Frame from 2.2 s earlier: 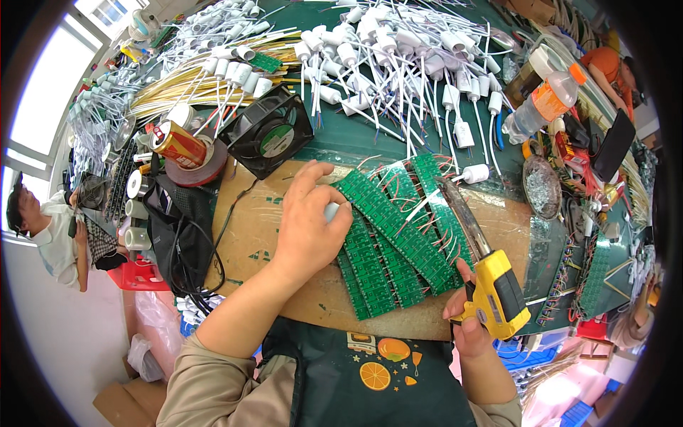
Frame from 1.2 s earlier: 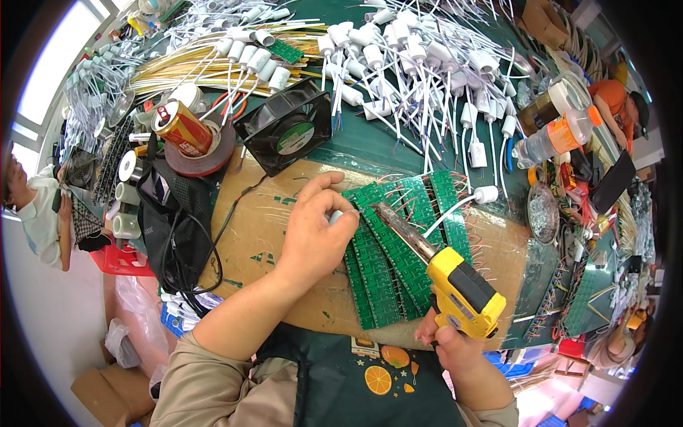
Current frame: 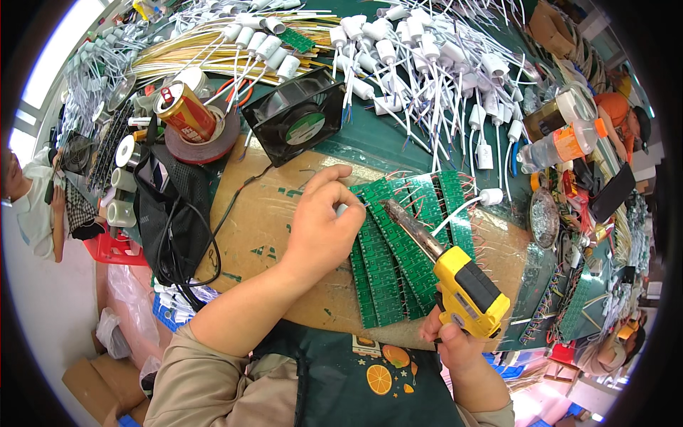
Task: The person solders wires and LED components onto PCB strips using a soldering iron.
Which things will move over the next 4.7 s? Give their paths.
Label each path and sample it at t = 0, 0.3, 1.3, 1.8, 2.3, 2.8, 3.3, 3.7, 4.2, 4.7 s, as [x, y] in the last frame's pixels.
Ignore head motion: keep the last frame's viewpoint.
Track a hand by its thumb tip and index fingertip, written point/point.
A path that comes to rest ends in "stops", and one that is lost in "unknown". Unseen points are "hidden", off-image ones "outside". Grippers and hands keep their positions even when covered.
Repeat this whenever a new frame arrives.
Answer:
yellow soldering gun: [465, 285] [463, 282] [457, 275] [461, 278] [459, 277] [462, 280] [457, 275] [471, 279] [487, 283] [563, 306]
white lamp socket with wire: [341, 209] [344, 211] [344, 211] [344, 211] [345, 212] [347, 212] [345, 212] [344, 212] [344, 211] [327, 206]
left hand: [356, 207]/[354, 208] [356, 207]/[352, 206] [357, 209]/[351, 207] [357, 209]/[351, 207] [357, 209]/[351, 207] [358, 210]/[351, 207] [357, 211]/[352, 206] [356, 212]/[351, 207] [359, 210]/[353, 206] [342, 208]/[338, 206]

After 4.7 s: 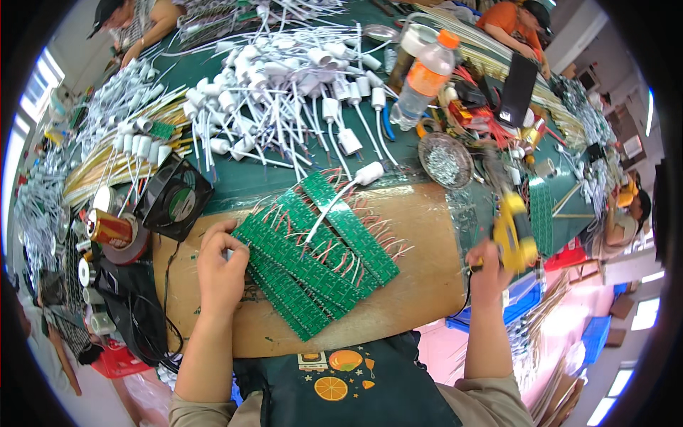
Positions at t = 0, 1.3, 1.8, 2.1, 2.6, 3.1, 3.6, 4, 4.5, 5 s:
yellow soldering gun: [513, 230] [466, 235] [460, 236] [458, 236] [427, 246] [415, 273] [403, 289] [363, 275] [366, 273] [336, 274]
white lamp socket with wire: [369, 173] [369, 140] [238, 267] [238, 259] [237, 258] [247, 253] [245, 273] [257, 276] [238, 281] [233, 256]
left hand: [240, 251]/[237, 251] [348, 160]/[359, 142] [243, 281]/[239, 258] [245, 285]/[249, 265] [250, 281]/[248, 265] [256, 267]/[257, 255] [258, 281]/[257, 268] [270, 289]/[268, 276] [243, 291]/[241, 285] [216, 281]/[217, 274]
right hand: [481, 237]/[480, 223] [447, 255]/[447, 246] [442, 257]/[442, 248] [438, 259]/[440, 249] [408, 276]/[408, 265] [395, 320]/[385, 302] [388, 334]/[376, 319] [361, 325]/[349, 307] [353, 320]/[341, 286] [333, 318]/[327, 288]

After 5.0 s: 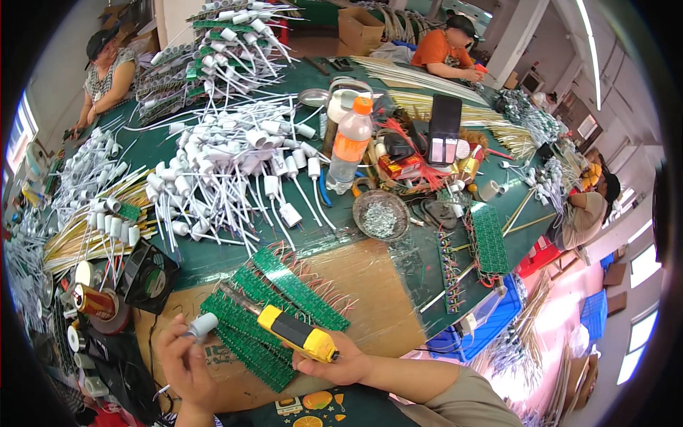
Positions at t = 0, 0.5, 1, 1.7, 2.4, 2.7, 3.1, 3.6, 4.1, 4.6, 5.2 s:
yellow soldering gun: [293, 331] [326, 317] [332, 335] [328, 333] [327, 330] [320, 332] [326, 331] [325, 330] [325, 331] [332, 331] [341, 329]
white lamp socket with wire: [204, 325] [202, 319] [214, 336] [216, 333] stops
left hand: [192, 346]/[192, 340] [187, 333]/[184, 329] [226, 334]/[222, 328] stops
right hand: [298, 368]/[289, 344] [323, 360]/[307, 330] [334, 380]/[318, 359] [329, 377]/[331, 367] [325, 375]/[318, 342] [319, 370]/[325, 366] [323, 374]/[319, 345] [324, 373]/[319, 346] [324, 367]/[330, 364] [331, 373]/[323, 345] [341, 370]/[321, 334]

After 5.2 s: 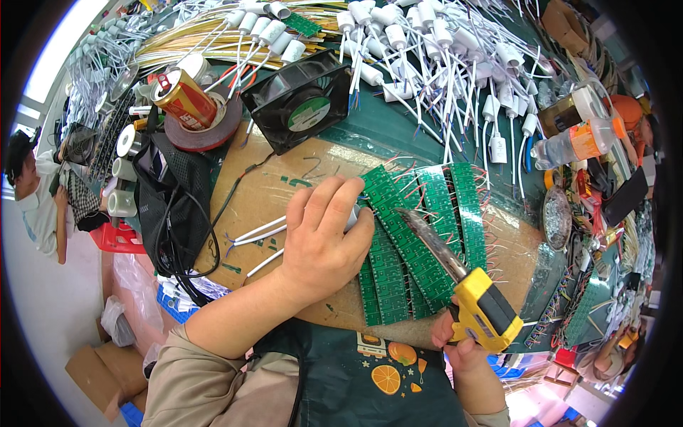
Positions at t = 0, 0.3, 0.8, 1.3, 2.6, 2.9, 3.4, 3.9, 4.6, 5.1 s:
yellow soldering gun: [485, 305] [518, 314] [516, 310] [521, 302] [522, 306] [522, 305] [517, 313] [478, 328] [462, 324] [458, 316]
white lamp socket with wire: hidden hidden hidden hidden [384, 217] [397, 222] [370, 251] [363, 245] [353, 237] [355, 235]
left hand: [362, 225]/[365, 213] [360, 224]/[366, 215] [383, 213]/[388, 196] [412, 125]/[407, 113] [353, 278]/[364, 241] [375, 240]/[406, 210] [359, 265]/[375, 239] [353, 258]/[372, 235] [361, 257]/[369, 235] [357, 248]/[372, 232]
right hand: [461, 351]/[451, 293] [494, 345]/[488, 293] [498, 337]/[494, 290] [500, 328]/[497, 290] [501, 330]/[499, 286] [500, 329]/[499, 287] [495, 339]/[495, 291] [447, 356]/[440, 339] [428, 351]/[427, 342] [429, 348]/[426, 338]

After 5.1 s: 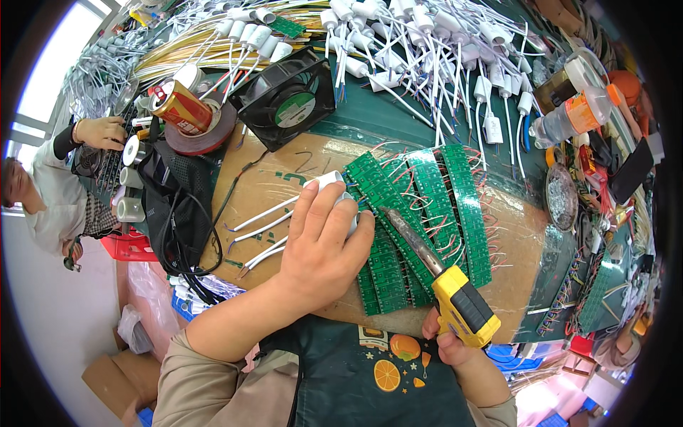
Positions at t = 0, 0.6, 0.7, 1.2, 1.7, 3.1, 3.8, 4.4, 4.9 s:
yellow soldering gun: [462, 303] [461, 301] [461, 300] [466, 301] [465, 300] [475, 301] [496, 293] [503, 289] [515, 297]
white lamp socket with wire: [351, 224] hidden hidden hidden hidden [345, 224] [361, 193] stops
right hand: [432, 337]/[430, 327] [432, 337]/[432, 314] [431, 337]/[432, 312] [438, 336]/[433, 327] [440, 342]/[434, 313] [452, 338]/[441, 307] [472, 328]/[465, 275] [480, 323]/[473, 272] [492, 327]/[484, 275]

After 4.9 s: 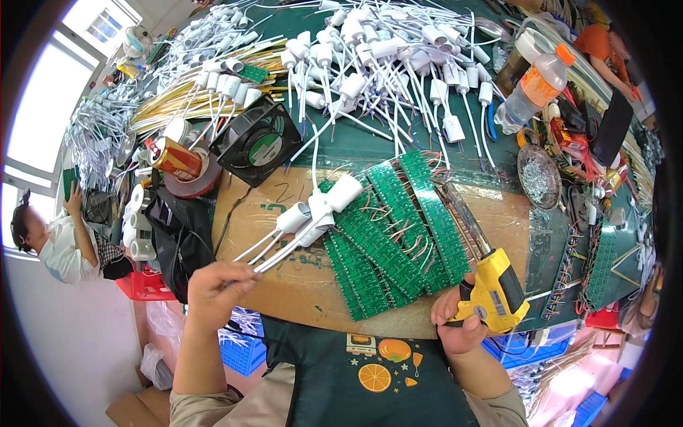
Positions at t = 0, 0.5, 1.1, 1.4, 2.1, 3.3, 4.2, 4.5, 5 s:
yellow soldering gun: [497, 286] [492, 287] [483, 292] [480, 296] [448, 310] [457, 310] [459, 310] [455, 307] [485, 302]
white lamp socket with wire: [344, 192] [363, 286] hidden hidden [332, 252] [333, 252] [336, 253] [335, 254] hidden
left hand: [248, 282]/[246, 274] [349, 309]/[359, 281] [336, 270]/[342, 246] [340, 265]/[344, 245] [341, 265]/[348, 243] [342, 266]/[349, 245] [343, 268]/[349, 246] [343, 268]/[348, 246] [344, 274]/[352, 247]
right hand: [475, 319]/[465, 271] [468, 319]/[461, 270] [458, 327]/[451, 273] [453, 333]/[447, 278] [424, 344]/[426, 335] [438, 345]/[430, 339] [439, 350]/[428, 317] [439, 343]/[426, 328] [462, 339]/[453, 289]

